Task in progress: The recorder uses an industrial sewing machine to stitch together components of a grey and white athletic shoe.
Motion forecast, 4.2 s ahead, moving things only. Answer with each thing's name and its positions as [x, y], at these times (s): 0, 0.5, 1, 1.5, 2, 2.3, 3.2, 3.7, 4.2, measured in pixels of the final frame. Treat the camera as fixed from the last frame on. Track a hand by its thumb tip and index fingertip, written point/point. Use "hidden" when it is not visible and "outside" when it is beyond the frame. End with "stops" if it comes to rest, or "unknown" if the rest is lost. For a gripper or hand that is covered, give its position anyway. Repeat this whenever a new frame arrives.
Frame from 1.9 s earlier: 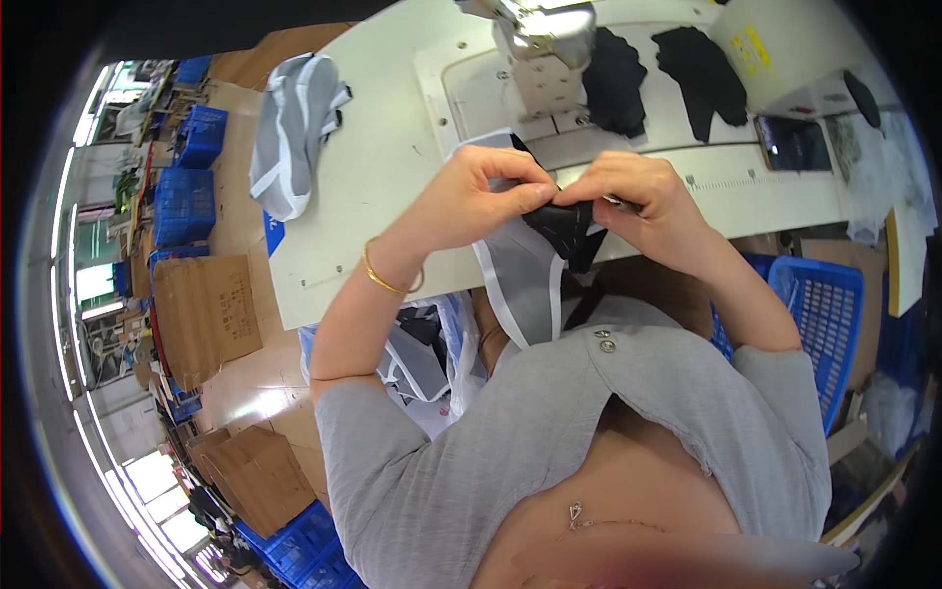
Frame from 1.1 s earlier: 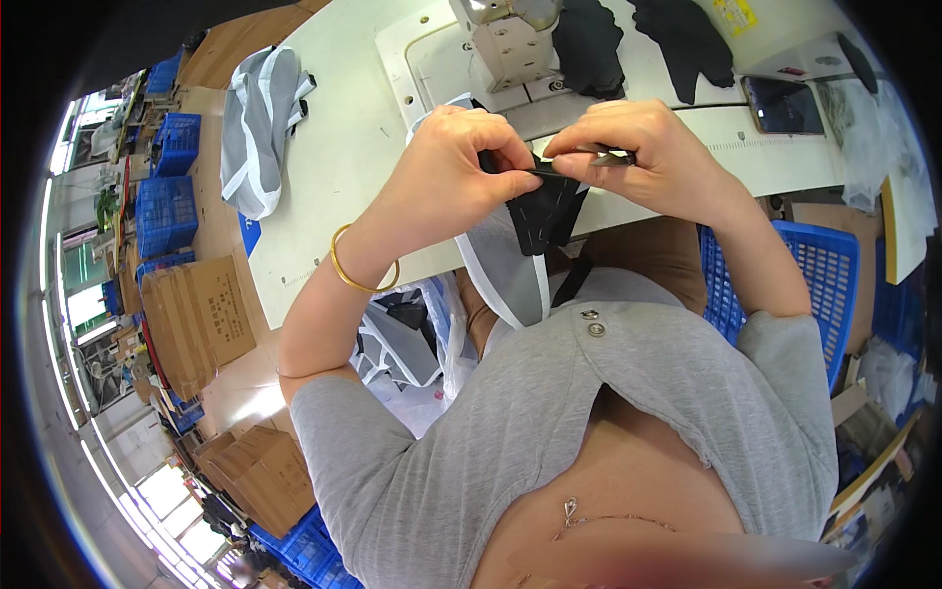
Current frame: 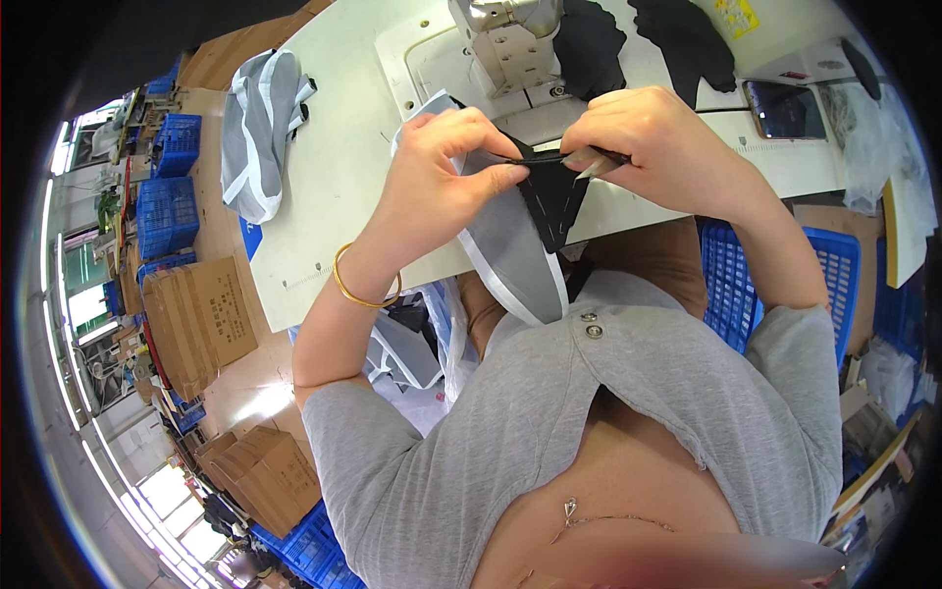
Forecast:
grey and white shoe upper with black lining: [512, 221] [400, 137] [369, 92] [351, 74] [307, 66] [307, 46] [296, 42] [332, 17] [343, 9]
metal thread snips: [601, 162] [577, 71] [594, 23] [562, 28] [572, 34] [564, 29] [539, 29] [531, 46] [521, 47]
left hand: [513, 177]/[506, 168] [451, 44]/[451, 30] outside [257, 9]/outside [503, 88]/[477, 35] [498, 68]/[475, 25] [457, 33]/[478, 6] [454, 38]/[474, 12] [435, 53]/[460, 12]
right hand: [591, 167]/[580, 147] [519, 89]/[511, 94] [522, 35]/[516, 50] [489, 48]/[491, 66] [507, 44]/[499, 66] [502, 33]/[491, 56] [484, 35]/[474, 61] [481, 53]/[461, 61] [475, 65]/[452, 64]

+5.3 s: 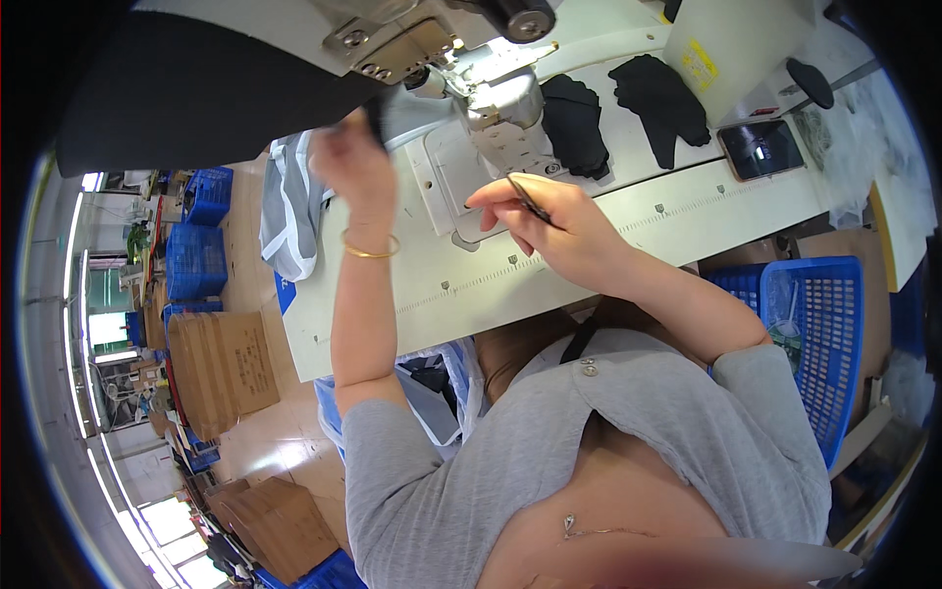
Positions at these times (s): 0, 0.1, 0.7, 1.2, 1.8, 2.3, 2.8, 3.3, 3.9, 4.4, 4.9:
grey and white shoe upper with black lining: [400, 118] [339, 153] [468, 307] [484, 301] [493, 304] [496, 305] [494, 299] [500, 284] [492, 276] [508, 282] [507, 279]
metal thread snips: [530, 200] [548, 200] [502, 227] [516, 219] [522, 206] [511, 215] [511, 243] [516, 185] [475, 229] [469, 214] [477, 216]
left hand: [360, 124]/[347, 116] [276, 164]/[272, 154] [424, 230]/[428, 224] [461, 211]/[466, 209] [471, 216]/[473, 212] [478, 220]/[482, 216] [464, 214]/[467, 206] [486, 244]/[445, 237] [433, 232]/[428, 212] [464, 241]/[465, 224] [468, 241]/[467, 222]
right hand: [504, 212]/[483, 206] [514, 214]/[496, 207] [472, 259]/[476, 256] [516, 239]/[524, 207] [520, 226]/[528, 200] [522, 227]/[526, 200] [520, 254]/[526, 230] [487, 206]/[492, 209] [478, 240]/[478, 202] [472, 230]/[483, 204] [484, 234]/[487, 203]

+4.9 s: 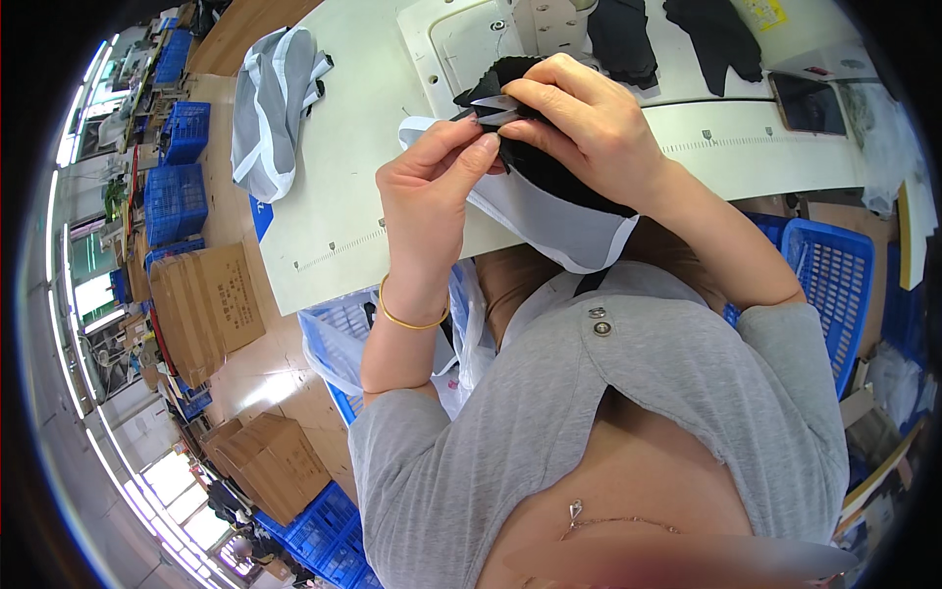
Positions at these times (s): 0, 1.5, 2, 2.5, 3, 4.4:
grey and white shoe upper with black lining: [537, 191] [346, 297] [414, 315] hidden hidden hidden
grey and white shoe upper with black lining: [272, 110] [272, 110] [272, 110] [272, 110] [332, 166] [515, 248]
metal thread snips: [503, 110] [625, 109] [554, 136] [607, 175] [541, 159] [653, 148]
small triangular black fabric piece: [565, 134] [565, 134] [565, 134] [565, 134] [565, 134] [636, 149]
left hand: [488, 141]/[486, 118] [293, 312]/[297, 318] [458, 310]/[447, 295] [275, 163]/[259, 174] [405, 192]/[405, 156] [492, 179]/[489, 183]
right hand: [510, 134]/[518, 95] [618, 121]/[596, 101] [554, 154]/[543, 133] [578, 173]/[573, 165] [491, 159]/[479, 129] [657, 143]/[657, 134]

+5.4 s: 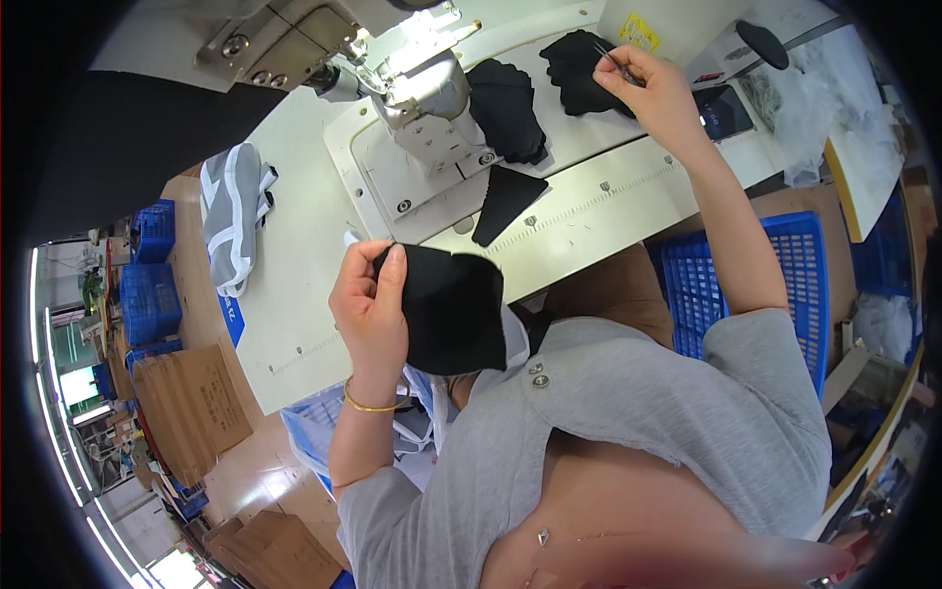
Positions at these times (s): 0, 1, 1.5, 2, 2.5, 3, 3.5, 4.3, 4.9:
grey and white shoe upper with black lining: [449, 309] [461, 314] [473, 313] [465, 315] [434, 297] [396, 240] [392, 232] [419, 232] [421, 230]
metal thread snips: [623, 68] [467, 243] [455, 239] [478, 241] [482, 225] [457, 113] [459, 103] [459, 115] [476, 157]
rounded black fabric lining piece: [586, 74] [455, 295] [465, 296] [460, 298] [424, 274] [373, 170] [373, 161] [395, 148] [385, 143]
left hand: [398, 249]/[401, 252] [388, 253]/[417, 246] [413, 257]/[420, 247] [400, 261]/[408, 251] [391, 218]/[389, 207] [357, 99]/[354, 94] [362, 95]/[361, 73] [389, 175]/[401, 134] [400, 169]/[406, 140]
right hand: [598, 75]/[603, 68] [458, 267]/[458, 261] [452, 266]/[452, 256] [466, 267]/[471, 259] [445, 243]/[447, 236] [421, 141]/[421, 147] [424, 129]/[422, 137] [424, 140]/[417, 142] [453, 178]/[436, 159]

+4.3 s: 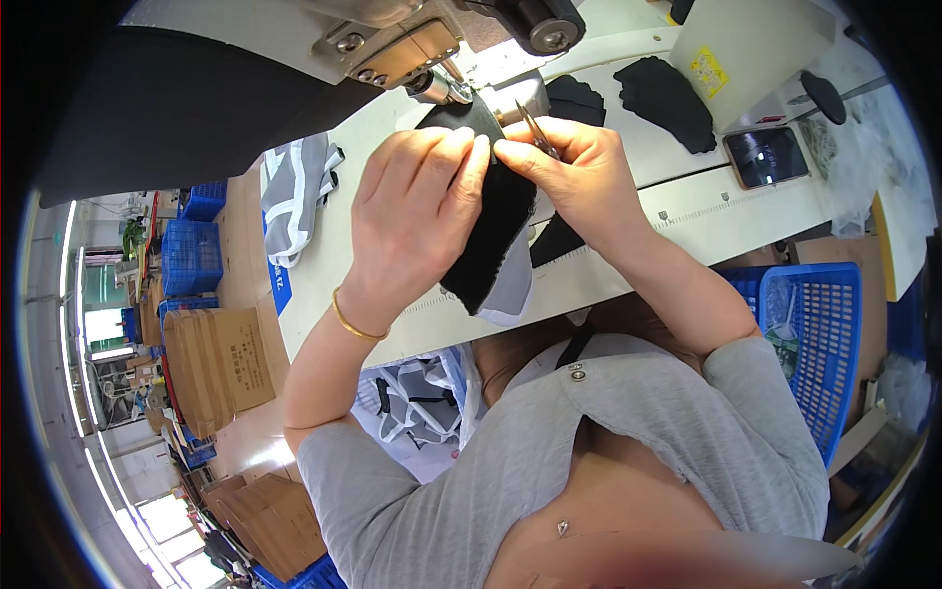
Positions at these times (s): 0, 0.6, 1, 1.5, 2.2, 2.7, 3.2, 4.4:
grey and white shoe upper with black lining: [486, 236] [488, 233] [479, 235] [475, 227] [470, 195] [464, 186] [500, 266] [515, 310]
metal thread snips: [537, 133] [548, 174] [547, 177] [536, 165] [529, 118] [541, 107] [538, 221] [565, 220]
small triangular black fabric piece: [555, 241] [555, 241] [555, 241] [555, 241] [555, 241] [555, 241] hidden [397, 276]
rounded black fabric lining piece: [474, 155] [464, 148] [458, 151] [464, 161] [467, 136] [450, 137] [472, 206] hidden
left hand: [466, 179]/[483, 144] [477, 175]/[487, 150] [473, 180]/[484, 156] [455, 162]/[469, 141] [442, 142]/[454, 114] [405, 125]/[372, 96] [470, 208]/[455, 169] [400, 286]/[381, 289]
right hand: [503, 152]/[495, 152] [525, 190]/[510, 169] [521, 194]/[507, 174] [510, 176]/[499, 162] [503, 128]/[515, 138] [513, 127]/[520, 118] [512, 206]/[497, 168] [528, 231]/[543, 236]

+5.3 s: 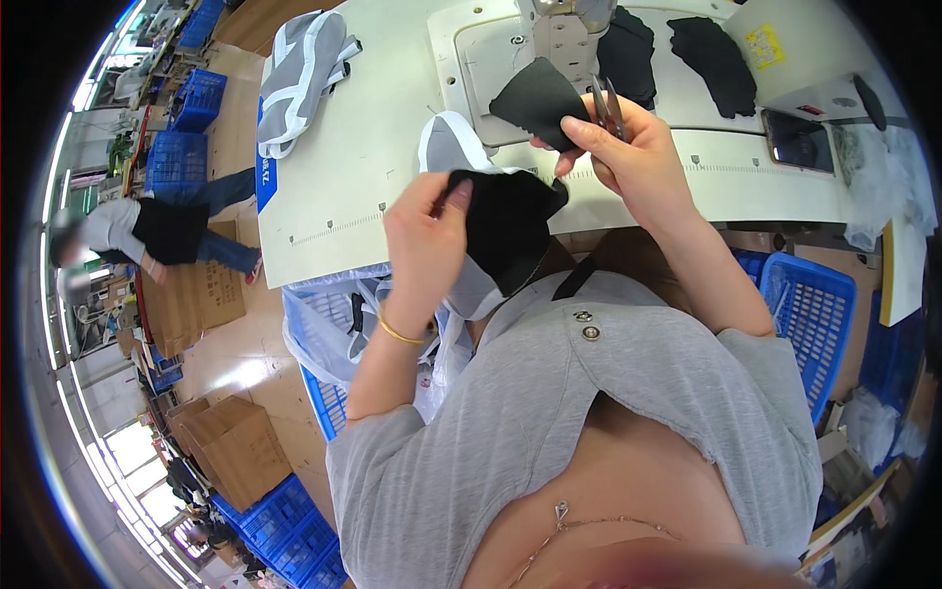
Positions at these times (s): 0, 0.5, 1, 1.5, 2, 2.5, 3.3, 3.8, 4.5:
grey and white shoe upper with black lining: [489, 221] [513, 232] [492, 224] [517, 199] [522, 162] [529, 175] [541, 170] stops
metal thread snips: [608, 110] [582, 170] [592, 112] [577, 126] [599, 132] [598, 126] [616, 129] [620, 128] [628, 129]
small triangular black fabric piece: [539, 103] [545, 171] [522, 158] [531, 179] [540, 162] [545, 175] [552, 180] [553, 179] [542, 179]
left hand: [467, 187]/[459, 189] [494, 156]/[507, 164] [485, 160]/[485, 149] [467, 144]/[472, 153] [482, 136]/[481, 151] [500, 152]/[509, 143] [520, 161]/[514, 157] [521, 166]/[514, 154] [511, 168]/[506, 156]
right hand: [568, 120]/[557, 118] [550, 182]/[551, 197] [546, 110]/[559, 69] [535, 130]/[543, 121] [569, 142]/[565, 142] [564, 141]/[564, 144] [578, 141]/[582, 143] [581, 140]/[585, 140] [586, 140]/[587, 141]

